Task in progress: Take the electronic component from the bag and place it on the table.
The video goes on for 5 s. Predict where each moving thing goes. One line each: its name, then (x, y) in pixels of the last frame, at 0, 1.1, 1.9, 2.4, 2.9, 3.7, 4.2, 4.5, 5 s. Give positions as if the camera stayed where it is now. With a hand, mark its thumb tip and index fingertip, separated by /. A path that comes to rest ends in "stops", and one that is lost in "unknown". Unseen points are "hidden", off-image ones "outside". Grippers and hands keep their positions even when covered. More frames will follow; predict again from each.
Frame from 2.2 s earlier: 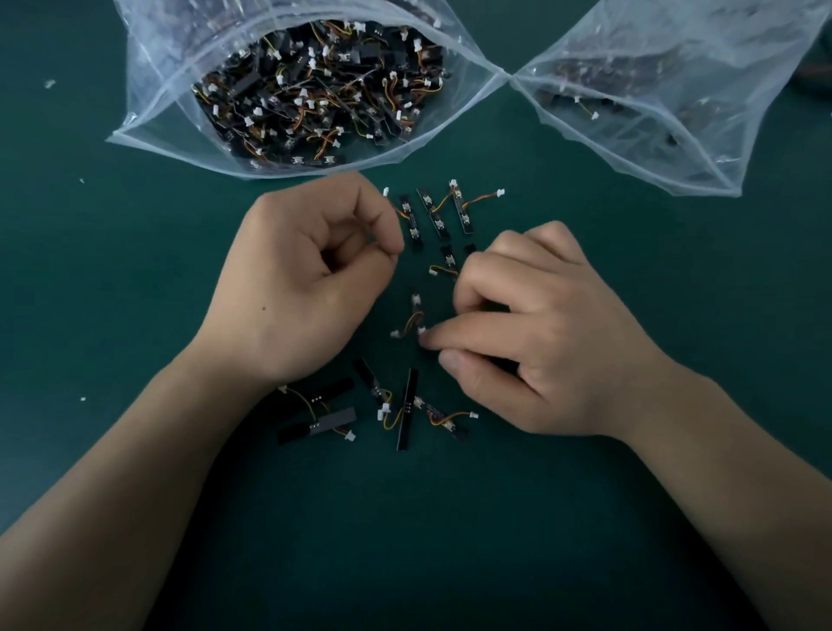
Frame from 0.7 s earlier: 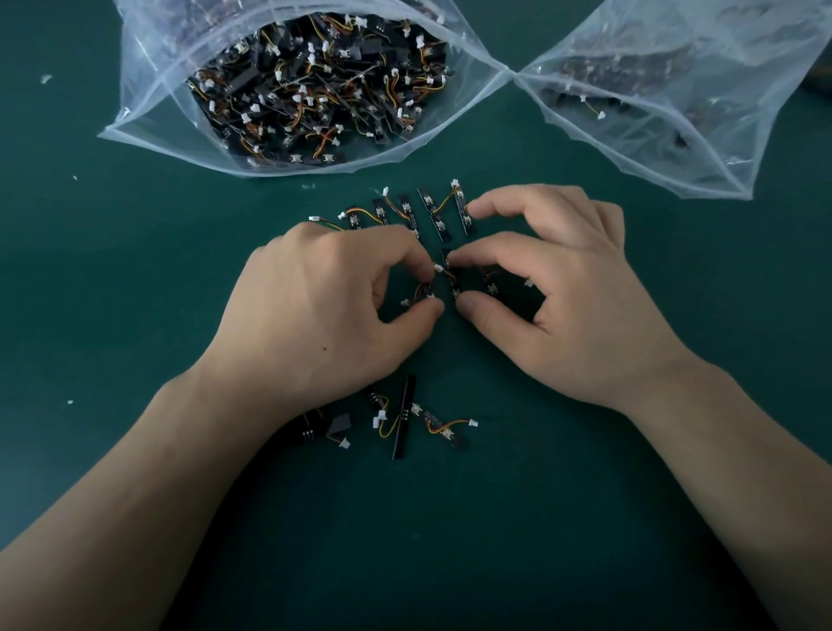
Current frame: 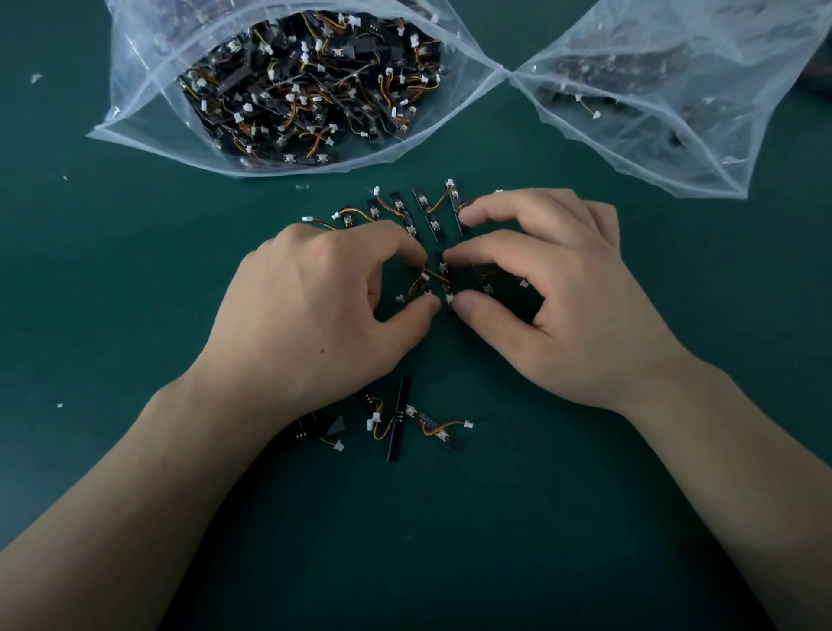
black circuit strip with orange wire: (485, 280) (485, 280) (485, 280) (474, 274) hidden hidden (470, 260) stops
black circuit strip with orange wire: (399, 418) (399, 418) (399, 418) (399, 418) (399, 418) (435, 300) (414, 324) (414, 324) (406, 312)
left hand: (436, 295)/(426, 269) (439, 295)/(426, 270) (443, 298)/(430, 262) (389, 252)/(387, 269) (340, 228)/(286, 284) (403, 280)/(390, 288) (343, 241)/(303, 243) (345, 243)/(305, 243) (349, 247)/(308, 249)
right hand: (464, 291)/(454, 263) (458, 301)/(446, 249) (465, 297)/(453, 250) (482, 294)/(474, 266) (413, 392)/(399, 358) (473, 281)/(482, 301) (445, 317)/(466, 353) (435, 332)/(453, 342) (426, 339)/(428, 332)

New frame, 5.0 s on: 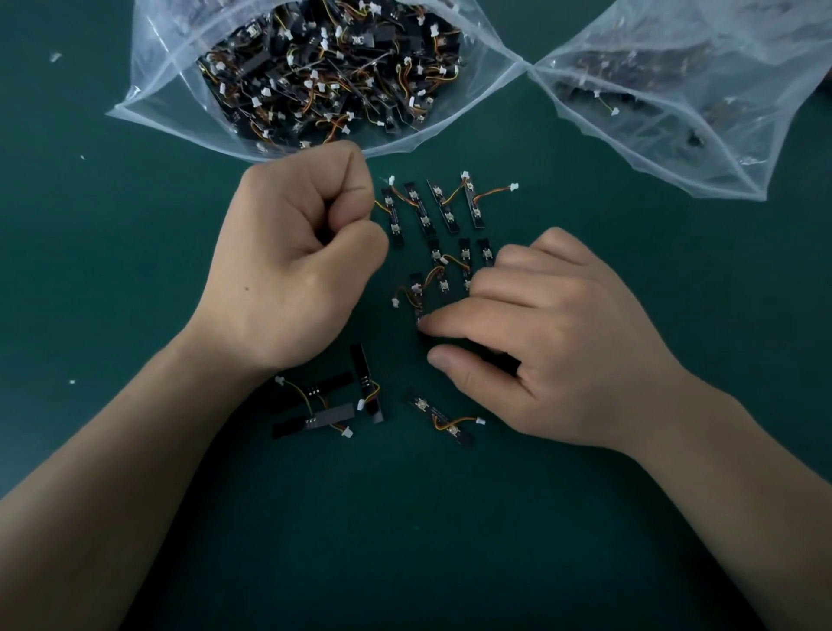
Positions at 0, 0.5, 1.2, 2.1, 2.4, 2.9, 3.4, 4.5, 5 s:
black circuit strip with orange wire: (419, 302) (418, 309) (407, 289) (398, 286) stops
left hand: (364, 234)/(325, 234) (366, 232)/(327, 234) (368, 237)/(331, 241) (429, 283)/(431, 273) (427, 287)/(448, 270) (438, 291)/(451, 286) (436, 291)/(451, 280) (427, 297)/(393, 273) (431, 304)/(391, 253)
right hand: (438, 330)/(439, 323) (437, 335)/(433, 329) (439, 323)/(429, 304) (485, 280)/(490, 240) (483, 279)/(478, 234) (493, 268)/(482, 236) (507, 260)/(497, 229) (503, 270)/(499, 244) (501, 268)/(499, 242)

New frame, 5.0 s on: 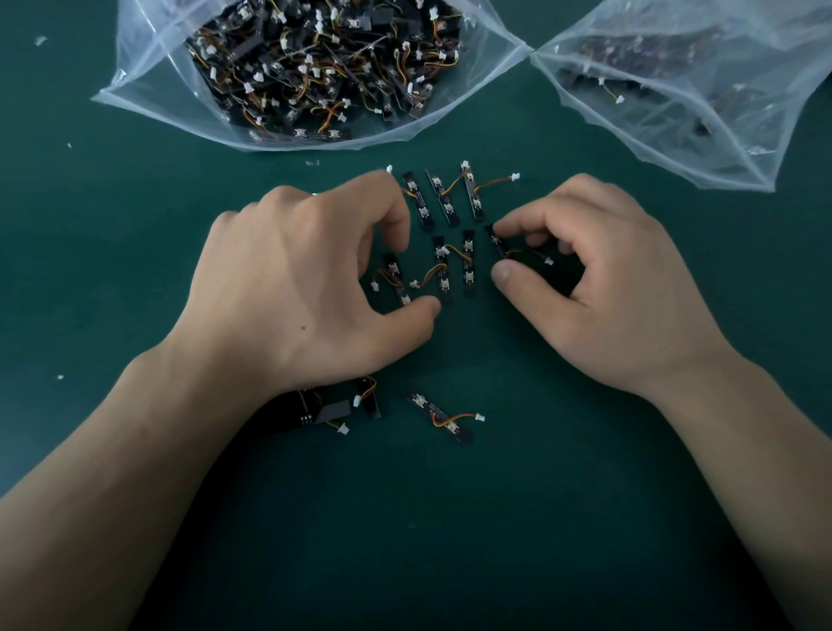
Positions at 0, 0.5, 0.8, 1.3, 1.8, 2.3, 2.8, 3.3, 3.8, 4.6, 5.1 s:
black circuit strip with orange wire: (398, 281) (400, 281) (398, 277) (399, 279) (405, 274) (405, 265) (405, 274) stops
black circuit strip with orange wire: (437, 414) (437, 414) (437, 414) (437, 414) (437, 414) (437, 414) (440, 420) (447, 305) (442, 282) (351, 300) (355, 298)
left hand: (431, 297)/(389, 245) (432, 298)/(393, 259) (425, 302)/(402, 250) (416, 303)/(380, 267) (421, 300)/(395, 266) (404, 279)/(382, 263) (338, 212)/(272, 241) (434, 276)/(408, 286) (423, 254)/(398, 271) (332, 259)/(306, 278) (377, 312)/(326, 282)
right hand: (502, 260)/(500, 234) (510, 265)/(496, 235) (525, 273)/(493, 231) (517, 276)/(493, 231) (514, 275)/(490, 233) (517, 273)/(511, 222) (480, 406)/(484, 405) (474, 301)/(480, 304) (476, 284)/(479, 296) (462, 290)/(471, 303) (467, 285)/(476, 306)

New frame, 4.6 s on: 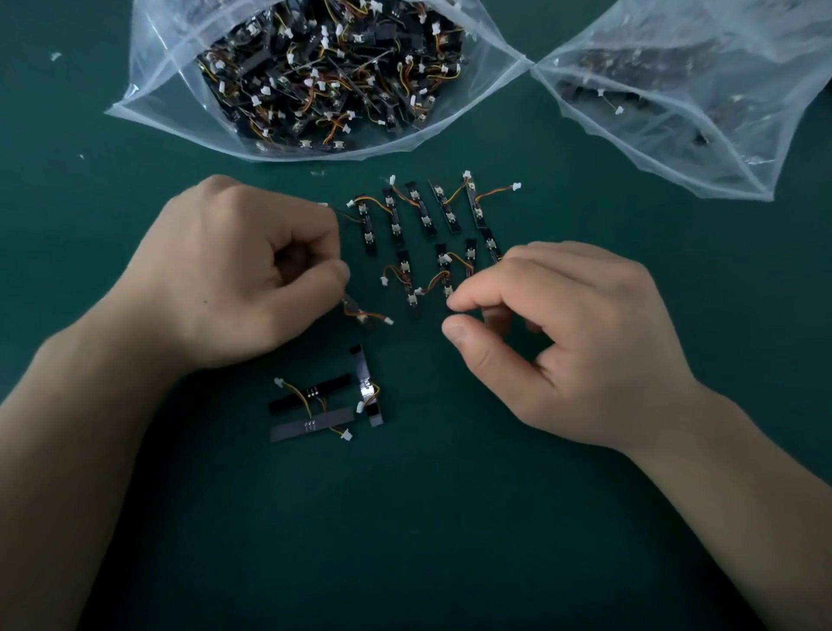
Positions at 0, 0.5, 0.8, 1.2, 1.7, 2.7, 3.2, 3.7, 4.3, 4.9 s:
black circuit strip with orange wire: (354, 307) (358, 305) (361, 297) (364, 293) (372, 283) stops
black circuit strip with orange wire: (367, 386) (367, 386) (367, 386) (367, 386) (367, 386) (293, 439) (280, 489) stops
black circuit strip with orange wire: (312, 393) (312, 393) (312, 393) (312, 393) (312, 393) (260, 525) (227, 573) stops
black circuit strip with orange wire: (311, 424) (311, 424) (311, 424) (311, 424) (311, 424) (244, 485) (217, 519) stops
left hand: (335, 267)/(309, 286) (379, 319)/(329, 289) (370, 308)/(349, 287) (380, 316)/(345, 278) (382, 308)/(356, 269) (342, 266)/(297, 267) (342, 261)/(298, 267) (312, 227)/(261, 259) (302, 208)/(301, 232) (309, 239)/(344, 246)
right hand: (463, 298)/(472, 311) (468, 292)/(477, 313) (470, 289)/(478, 312) (473, 290)/(479, 310) (470, 294)/(478, 316) (332, 460)/(308, 403) (382, 426)/(307, 448) (569, 216)/(533, 222) (559, 211)/(529, 199) (553, 216)/(529, 205)

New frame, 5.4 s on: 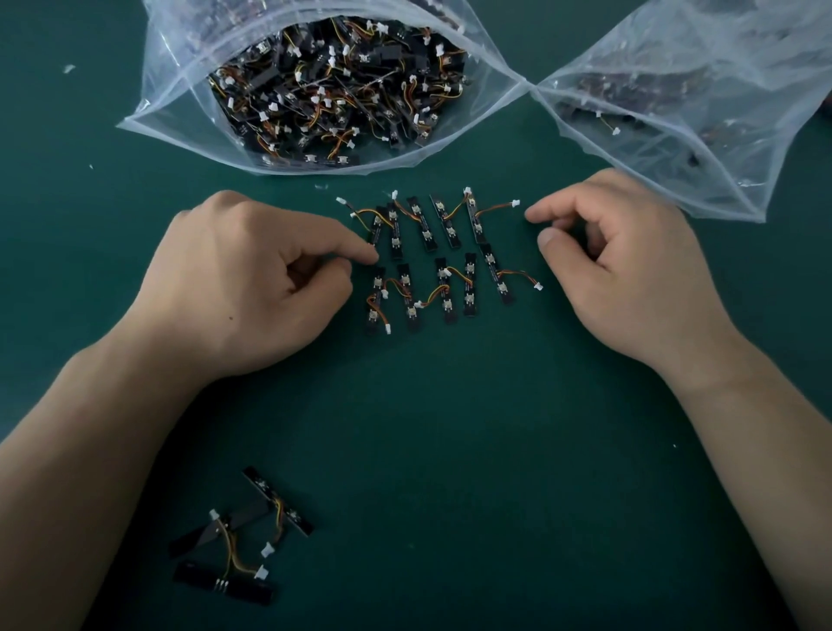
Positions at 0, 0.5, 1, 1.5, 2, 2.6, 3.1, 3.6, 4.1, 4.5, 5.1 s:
left hand: (333, 256)/(376, 259) (356, 260)/(389, 260) (361, 278)/(377, 298) (359, 266)/(367, 295) (357, 277)/(353, 308) (354, 268)/(362, 294) (341, 260)/(344, 291) (386, 287)/(406, 279) (383, 268)/(395, 267) (308, 219)/(276, 267) (310, 210)/(299, 240)

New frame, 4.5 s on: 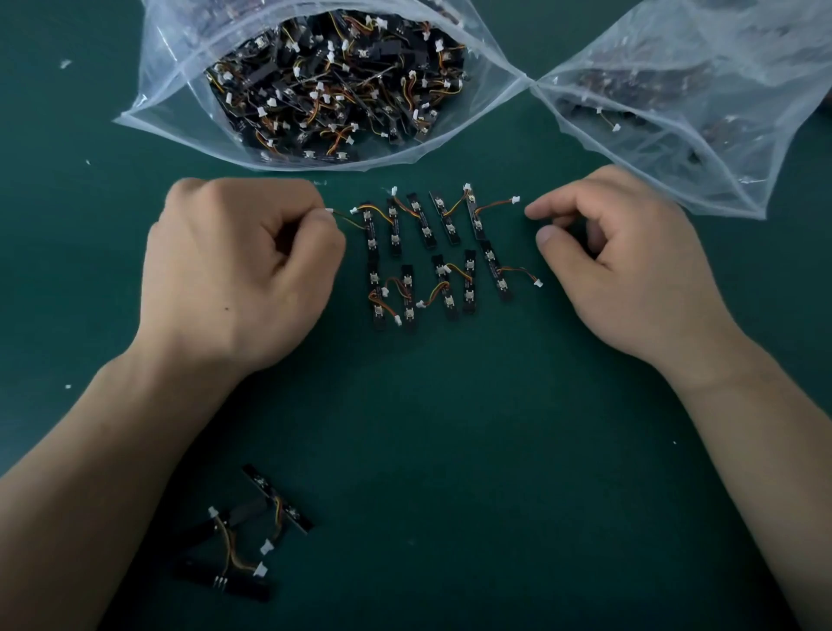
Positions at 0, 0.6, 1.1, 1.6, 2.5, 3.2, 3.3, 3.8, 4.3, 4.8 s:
black circuit strip with orange wire: (469, 281) (469, 281) (469, 281) (445, 291) hidden hidden hidden hidden hidden hidden
black circuit strip with orange wire: (495, 271) (495, 271) (495, 271) (457, 281) hidden hidden hidden hidden hidden hidden
black circuit strip with orange wire: (376, 294) (376, 294) (376, 294) (410, 311) hidden hidden hidden hidden hidden hidden
black circuit strip with orange wire: (369, 230) (369, 230) (369, 230) (369, 230) (369, 230) (429, 214) (430, 216) hidden hidden hidden
black circuit strip with orange wire: (393, 226) (393, 226) (393, 226) (393, 226) (393, 226) (434, 207) (435, 210) hidden hidden hidden
black circuit strip with orange wire: (421, 220) (421, 220) (421, 220) (421, 220) (421, 220) (441, 203) (441, 205) hidden hidden hidden
black circuit strip with orange wire: (473, 215) (473, 215) (473, 215) (473, 215) (473, 215) (458, 199) (469, 198) hidden hidden hidden
left hand: (307, 215)/(275, 264) (309, 207)/(298, 237) (329, 210)/(327, 239) (378, 292)/(407, 297) (328, 212)/(336, 229) (399, 251)/(440, 224) (392, 244)/(426, 228) (384, 259)/(445, 197) (390, 274)/(456, 219) (394, 281)/(441, 208)
right hand: (549, 229)/(528, 217) (547, 230)/(528, 218) (545, 219)/(524, 231) (456, 295)/(462, 271) (551, 221)/(564, 222) (457, 214)/(499, 186) (449, 224)/(495, 185) (433, 245)/(469, 193) (477, 238)/(500, 152) (461, 251)/(468, 224)

